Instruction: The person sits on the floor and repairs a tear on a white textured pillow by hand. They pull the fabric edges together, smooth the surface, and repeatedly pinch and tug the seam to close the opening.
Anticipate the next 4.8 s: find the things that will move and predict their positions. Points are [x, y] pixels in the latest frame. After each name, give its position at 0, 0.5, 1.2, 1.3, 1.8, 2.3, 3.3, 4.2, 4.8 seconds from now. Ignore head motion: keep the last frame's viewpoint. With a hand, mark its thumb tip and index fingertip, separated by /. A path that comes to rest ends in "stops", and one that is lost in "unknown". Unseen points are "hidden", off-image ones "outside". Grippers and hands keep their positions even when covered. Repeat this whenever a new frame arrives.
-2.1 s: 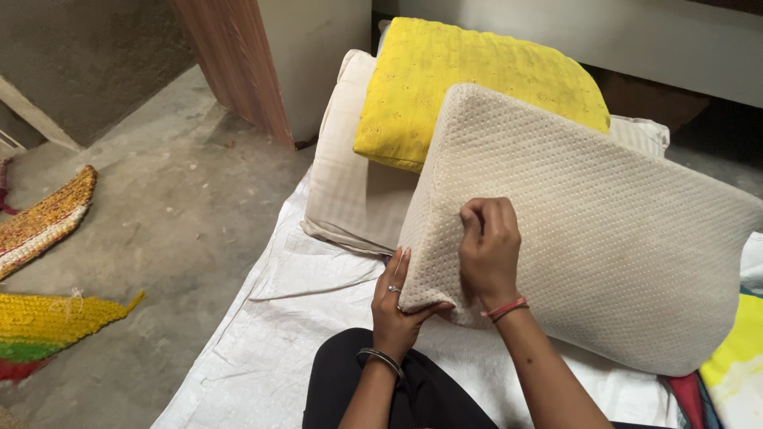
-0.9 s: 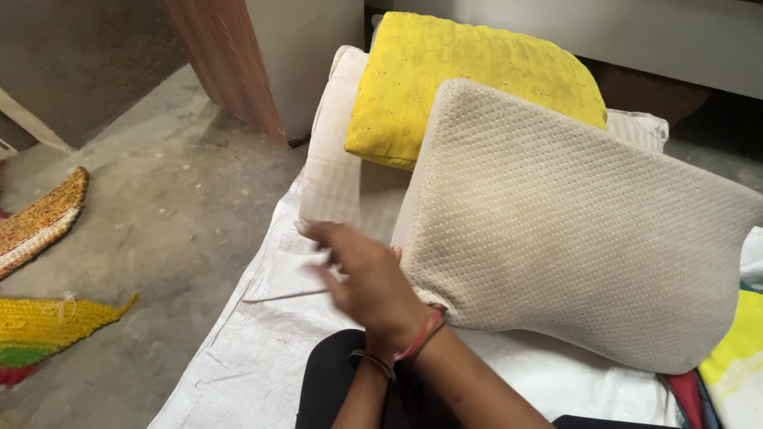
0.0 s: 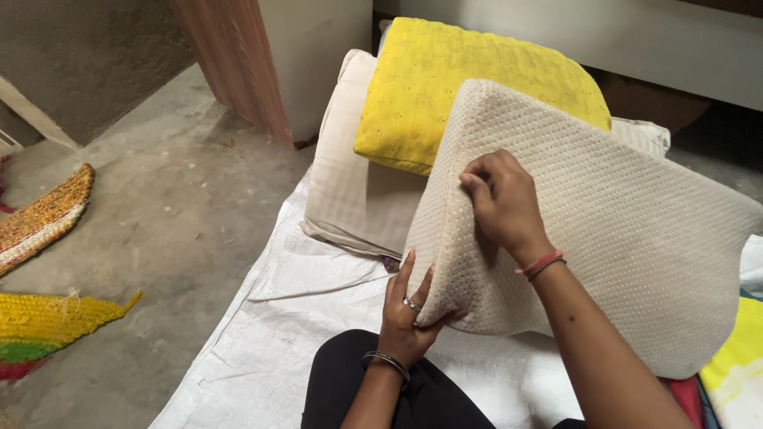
left hand: [459, 317]/[437, 265] [460, 316]/[437, 263] [461, 315]/[435, 262] [462, 316]/[434, 262] [461, 315]/[435, 262] [443, 299]/[408, 248] [446, 299]/[434, 260] [437, 295]/[433, 267] [437, 291]/[422, 256]
right hand: [463, 177]/[468, 179] [449, 187]/[458, 185] [449, 191]/[455, 189] [456, 178]/[459, 181] [445, 189]/[450, 185] [457, 174]/[464, 173] [435, 212]/[433, 211] [379, 243]/[381, 240] [379, 231]/[374, 187]

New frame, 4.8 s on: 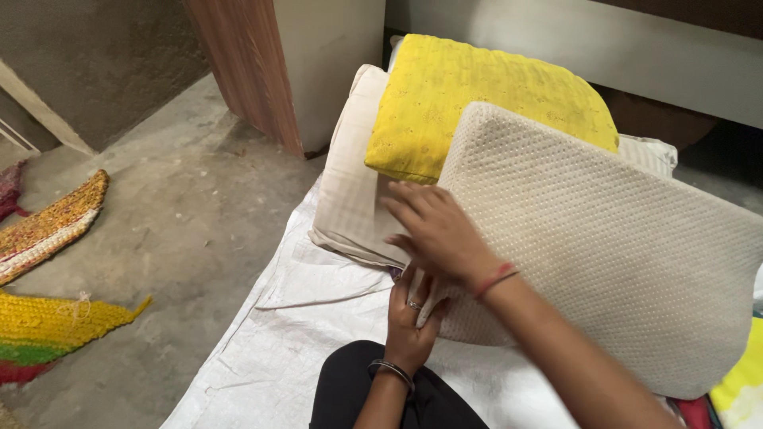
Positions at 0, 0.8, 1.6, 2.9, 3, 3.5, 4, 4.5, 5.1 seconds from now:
left hand: [443, 304]/[429, 269] [447, 287]/[398, 256] [452, 288]/[405, 250] stops
right hand: [388, 243]/[384, 200] [475, 185]/[484, 166] [464, 151]/[464, 156] [427, 156]/[430, 154] [437, 149]/[438, 148] [430, 154]/[435, 150] [453, 136]/[453, 137] [443, 146]/[449, 151] [448, 145]/[451, 147]

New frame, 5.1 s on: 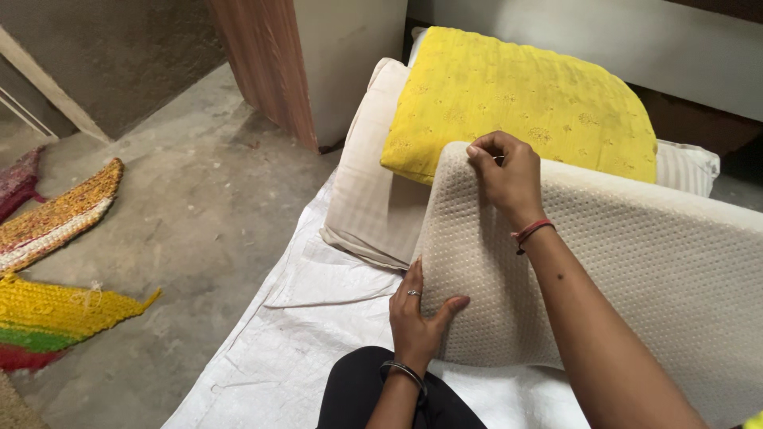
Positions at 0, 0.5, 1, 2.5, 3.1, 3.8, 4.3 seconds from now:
white textured contour pillow: [610, 282] [610, 285] [610, 284] [606, 283] [609, 292] [612, 294] [614, 321]
left hand: [467, 302]/[420, 259] [465, 300]/[420, 259] [465, 300]/[419, 258] [460, 294]/[418, 256] [443, 288]/[405, 255] [443, 288]/[390, 259] [647, 284]/[673, 260]
right hand: [471, 150]/[473, 152] [475, 151]/[479, 158] [464, 156]/[470, 156] [512, 213]/[533, 164] [522, 223]/[567, 193] [737, 240]/[748, 248] [711, 299]/[718, 288]

